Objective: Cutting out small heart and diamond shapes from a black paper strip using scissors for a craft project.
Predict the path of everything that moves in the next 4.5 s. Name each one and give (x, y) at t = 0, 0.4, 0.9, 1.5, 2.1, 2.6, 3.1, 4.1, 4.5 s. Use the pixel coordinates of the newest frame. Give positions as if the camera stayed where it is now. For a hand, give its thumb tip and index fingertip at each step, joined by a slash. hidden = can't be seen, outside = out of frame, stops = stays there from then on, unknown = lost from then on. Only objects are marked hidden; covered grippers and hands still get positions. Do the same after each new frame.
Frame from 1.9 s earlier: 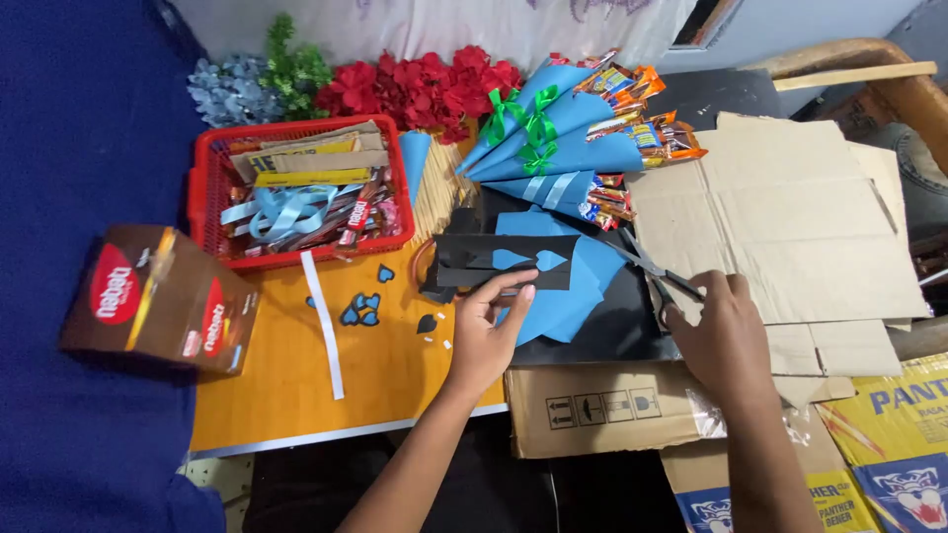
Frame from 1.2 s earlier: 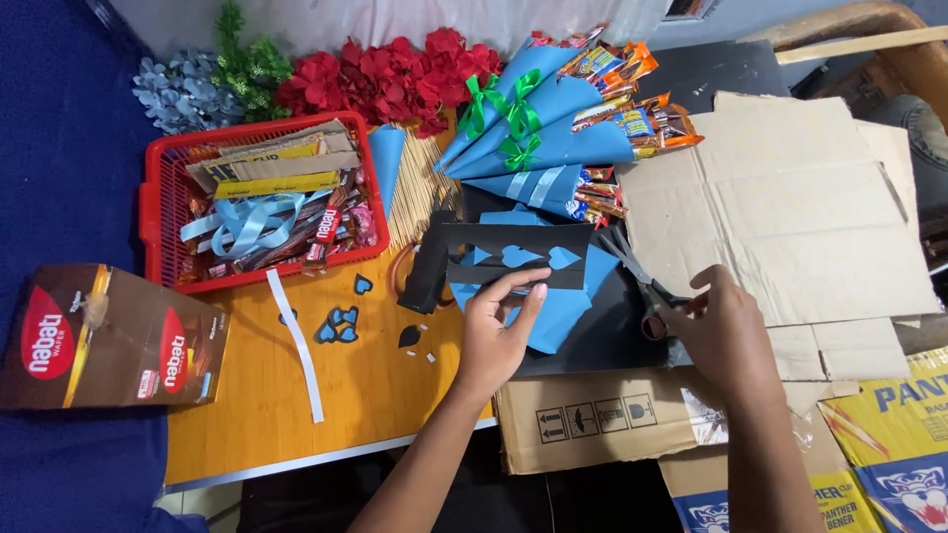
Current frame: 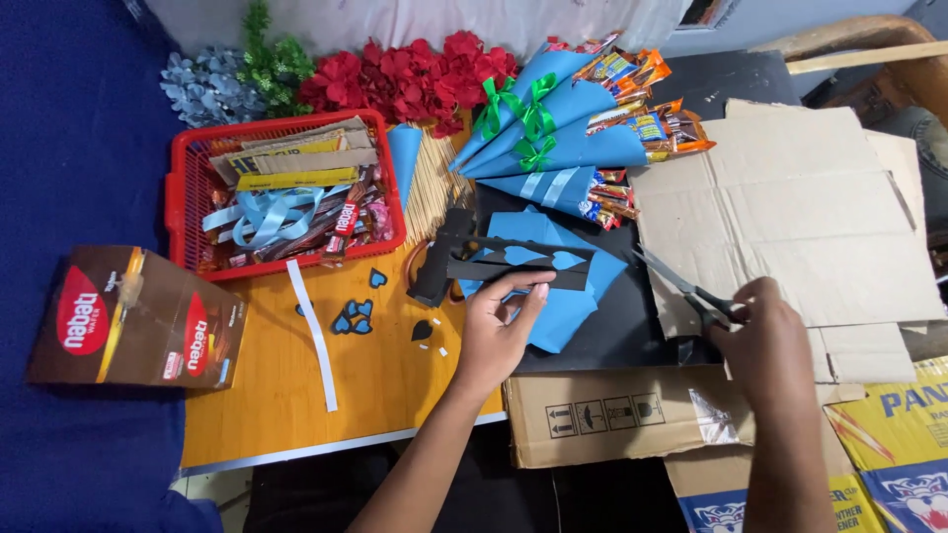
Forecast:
black paper strip with heart cutouts: (521, 262) (475, 265) (391, 321) (310, 365) (296, 371) (311, 382) (326, 374) (326, 372) (334, 367)
black-handled scissors: (690, 292) (725, 273) (532, 291) (445, 325) (412, 391) (410, 397) stops
left hand: (543, 289)/(553, 276) (510, 301)/(513, 290) (437, 359)/(437, 339) (351, 404)/(356, 372) (347, 387)/(352, 362) (368, 397)/(368, 385) (392, 395)/(381, 377) (392, 385)/(379, 373) (399, 381)/(387, 368)
right hand: (716, 333)/(739, 305) (718, 318)/(738, 295) (480, 355)/(521, 285) (372, 411)/(425, 326) (374, 458)/(392, 393) (363, 454)/(382, 411) (365, 451)/(389, 437) (375, 445)/(402, 449) (361, 452)/(388, 444)

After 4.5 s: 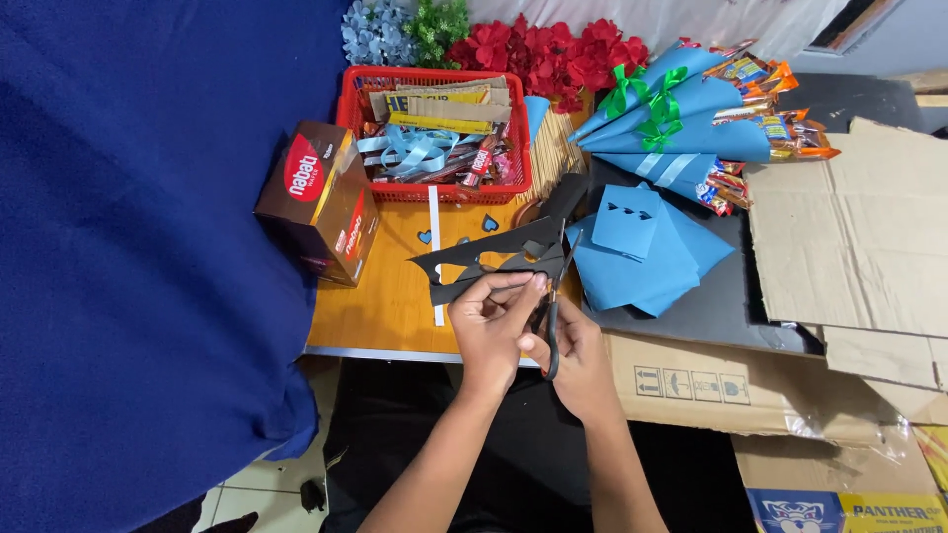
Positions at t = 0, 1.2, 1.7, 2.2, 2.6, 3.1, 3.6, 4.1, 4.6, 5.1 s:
black paper strip with heart cutouts: (492, 259) (479, 255) (478, 249) (483, 252) (493, 233) (490, 230) (493, 231) (500, 229) (511, 223) (523, 218)
left hand: (547, 281)/(536, 270) (536, 282)/(523, 275) (523, 284)/(510, 275) (527, 281)/(506, 283) (536, 278)/(525, 268) (523, 275)/(452, 250) (527, 280)/(507, 261) (530, 278)/(518, 269) (529, 280)/(521, 275) (521, 284)/(504, 238)
right hand: (513, 328)/(528, 334) (515, 336)/(530, 346) (513, 353)/(524, 338) (521, 365)/(542, 353) (519, 363)/(541, 354) (516, 360)/(532, 351) (515, 360)/(535, 352) (519, 366)/(530, 346) (522, 376)/(536, 352) (520, 386)/(539, 361)

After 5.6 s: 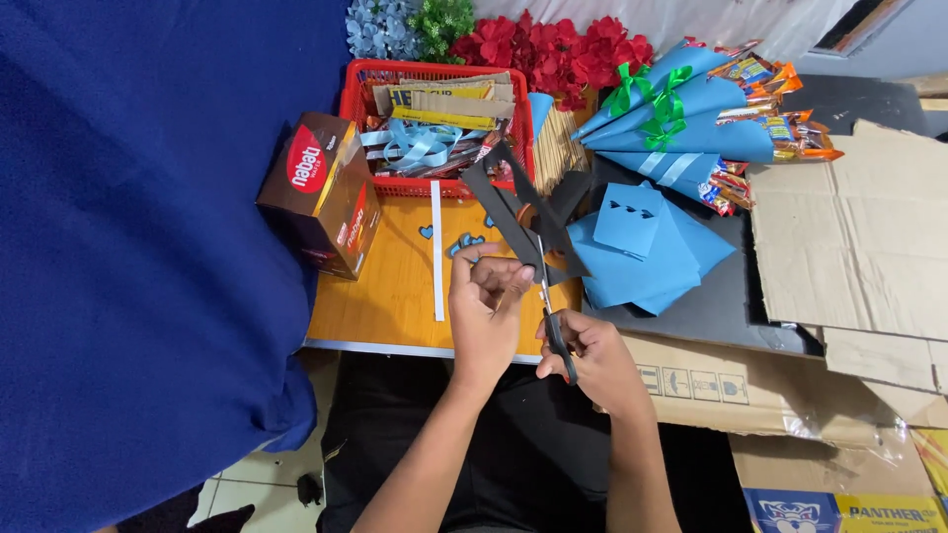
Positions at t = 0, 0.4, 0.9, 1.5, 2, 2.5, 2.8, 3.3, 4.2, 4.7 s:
black paper strip with heart cutouts: (524, 216) (552, 204) (564, 208) (575, 213) (589, 215) (609, 230) (617, 236) (622, 237) stops
left hand: (525, 271)/(501, 243) (541, 274)/(531, 249) (542, 275)/(534, 246) (545, 278)/(539, 250) (545, 274)/(549, 263) (547, 278)/(552, 260) (548, 279)/(555, 262) (548, 279)/(555, 262) (548, 281)/(555, 264) (544, 284)/(553, 272)
right hand: (520, 374)/(540, 357) (526, 366)/(543, 349) (527, 367)/(541, 349) (529, 368)/(545, 348) (533, 367)/(545, 346) (534, 370)/(551, 350) (535, 374)/(553, 350) (535, 363)/(547, 340) stops

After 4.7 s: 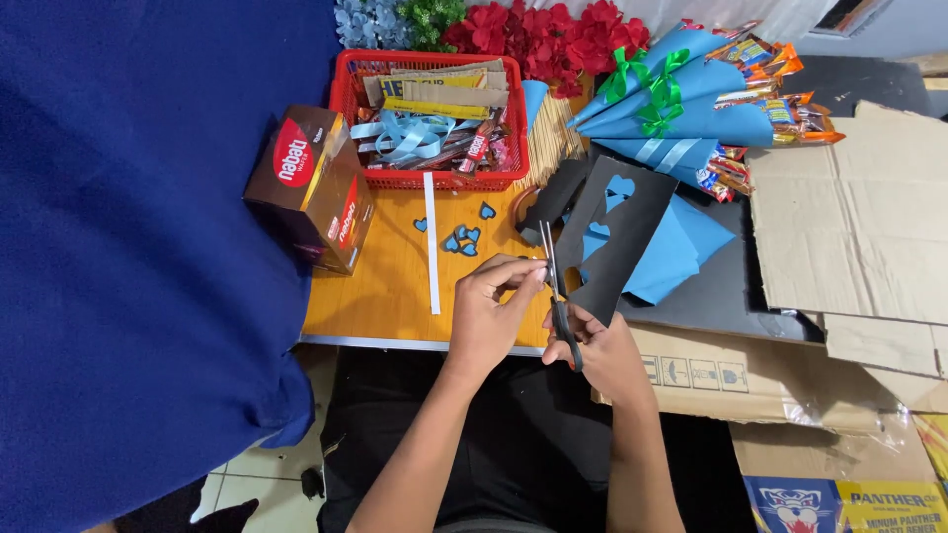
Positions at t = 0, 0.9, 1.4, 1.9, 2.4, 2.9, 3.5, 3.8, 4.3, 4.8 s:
black paper strip with heart cutouts: (612, 234) (597, 234) (533, 218) stops
black-handled scissors: (557, 296) (561, 288) (576, 273) (604, 247) (570, 224) (516, 263) (512, 269) (495, 266) stops
small black paper heart: hidden hidden (531, 266) (528, 260) (523, 261) (505, 243) (501, 243) (505, 244) (516, 249) (525, 254)
left hand: (538, 277)/(547, 264) (534, 272)/(544, 258) (527, 266)/(531, 243) (525, 266)/(533, 246) (519, 263)/(522, 251) (498, 251)/(498, 236) (494, 247)/(496, 234) (496, 250)/(497, 236) (510, 260)/(514, 247) (516, 262)/(518, 248)
right hand: (537, 355)/(547, 333) (528, 338)/(543, 320) (530, 295)/(542, 294) (546, 276)/(567, 268) (543, 248)/(558, 253) (549, 277)/(560, 254) (546, 275)/(554, 263) (540, 255)/(535, 243) (517, 254)/(512, 239) (522, 267)/(521, 242)

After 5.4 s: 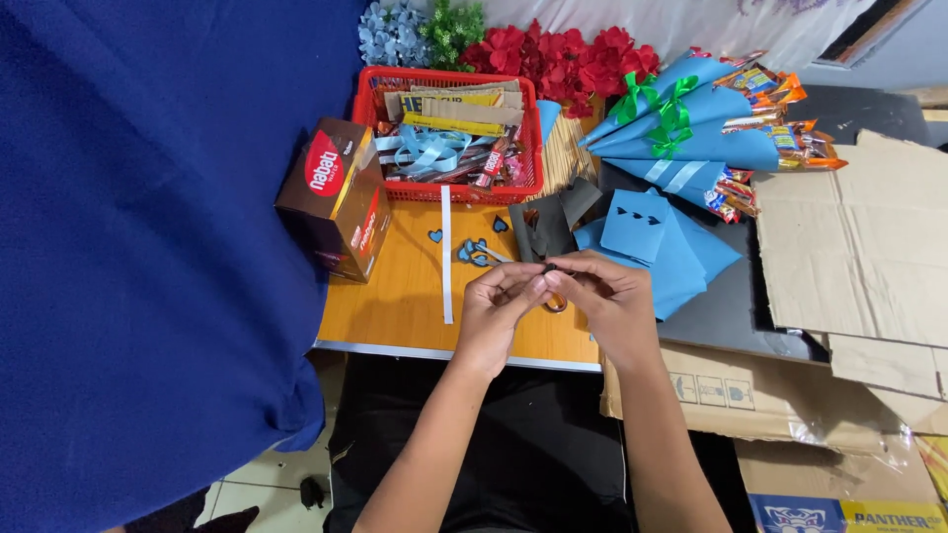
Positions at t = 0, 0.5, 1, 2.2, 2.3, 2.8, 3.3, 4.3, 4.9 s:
black-handled scissors: (530, 275) (530, 275) (530, 275) (530, 275) (530, 275) (530, 275) (530, 275) (526, 202) (603, 173)
small black paper heart: (547, 268) (542, 268) (545, 272) (474, 251) (467, 249) (468, 242) (449, 248) stops
left hand: (544, 280)/(545, 268) (537, 275)/(535, 256) (519, 272)/(539, 266) (475, 258)/(475, 250) (464, 257)/(465, 249) (444, 247)/(446, 239) (439, 248)/(436, 231) (503, 264)/(503, 243) (561, 285)/(553, 251)
right hand: (547, 278)/(546, 262) (558, 265)/(549, 272) (553, 273)/(550, 275) (523, 265)/(521, 266) (505, 261)/(502, 259) (471, 234)/(468, 229) (462, 236)/(463, 226) (558, 294)/(548, 251) (594, 283)/(609, 250)

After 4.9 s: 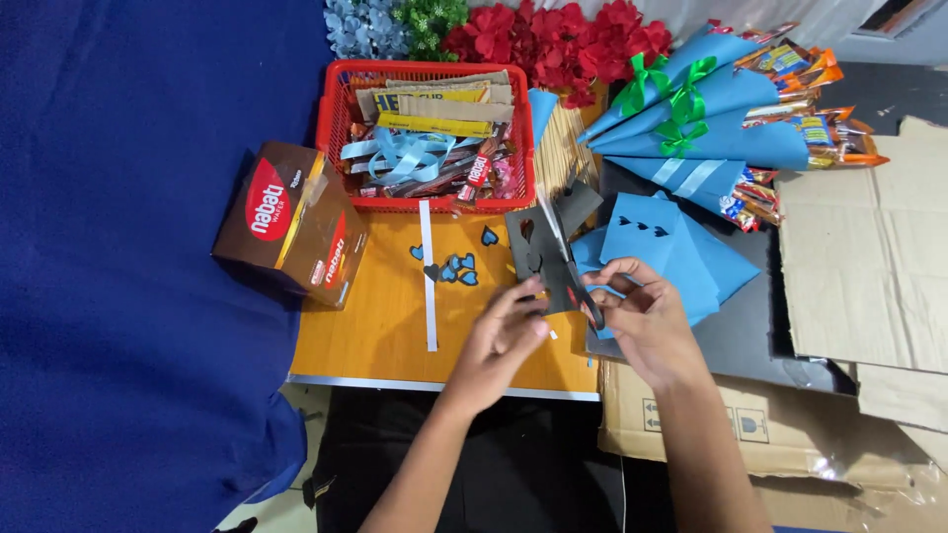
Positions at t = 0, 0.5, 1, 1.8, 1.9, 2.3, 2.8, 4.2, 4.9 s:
black paper strip with heart cutouts: (539, 255) (539, 255) (539, 255) (539, 255) (539, 255) (537, 261) (542, 259) (560, 295) (570, 297)
black-handled scissors: (572, 266) (572, 302) (583, 318) (492, 312) (495, 311) (525, 307) (562, 324) (730, 448) (717, 450)
left hand: (546, 328)/(539, 283) (580, 358)/(562, 294) (549, 343)/(529, 284) (423, 284)/(427, 265) (433, 288)/(436, 262) (508, 275)/(500, 253) (515, 276)/(510, 247) (530, 359)/(513, 327) (534, 361)/(530, 332)
right hand: (586, 318)/(603, 279) (568, 331)/(591, 310) (548, 346)/(577, 317) (512, 348)/(520, 321) (511, 345)/(526, 315) (527, 330)/(552, 311) (546, 338)/(574, 321) (618, 350)/(676, 329) (613, 359)/(661, 342)

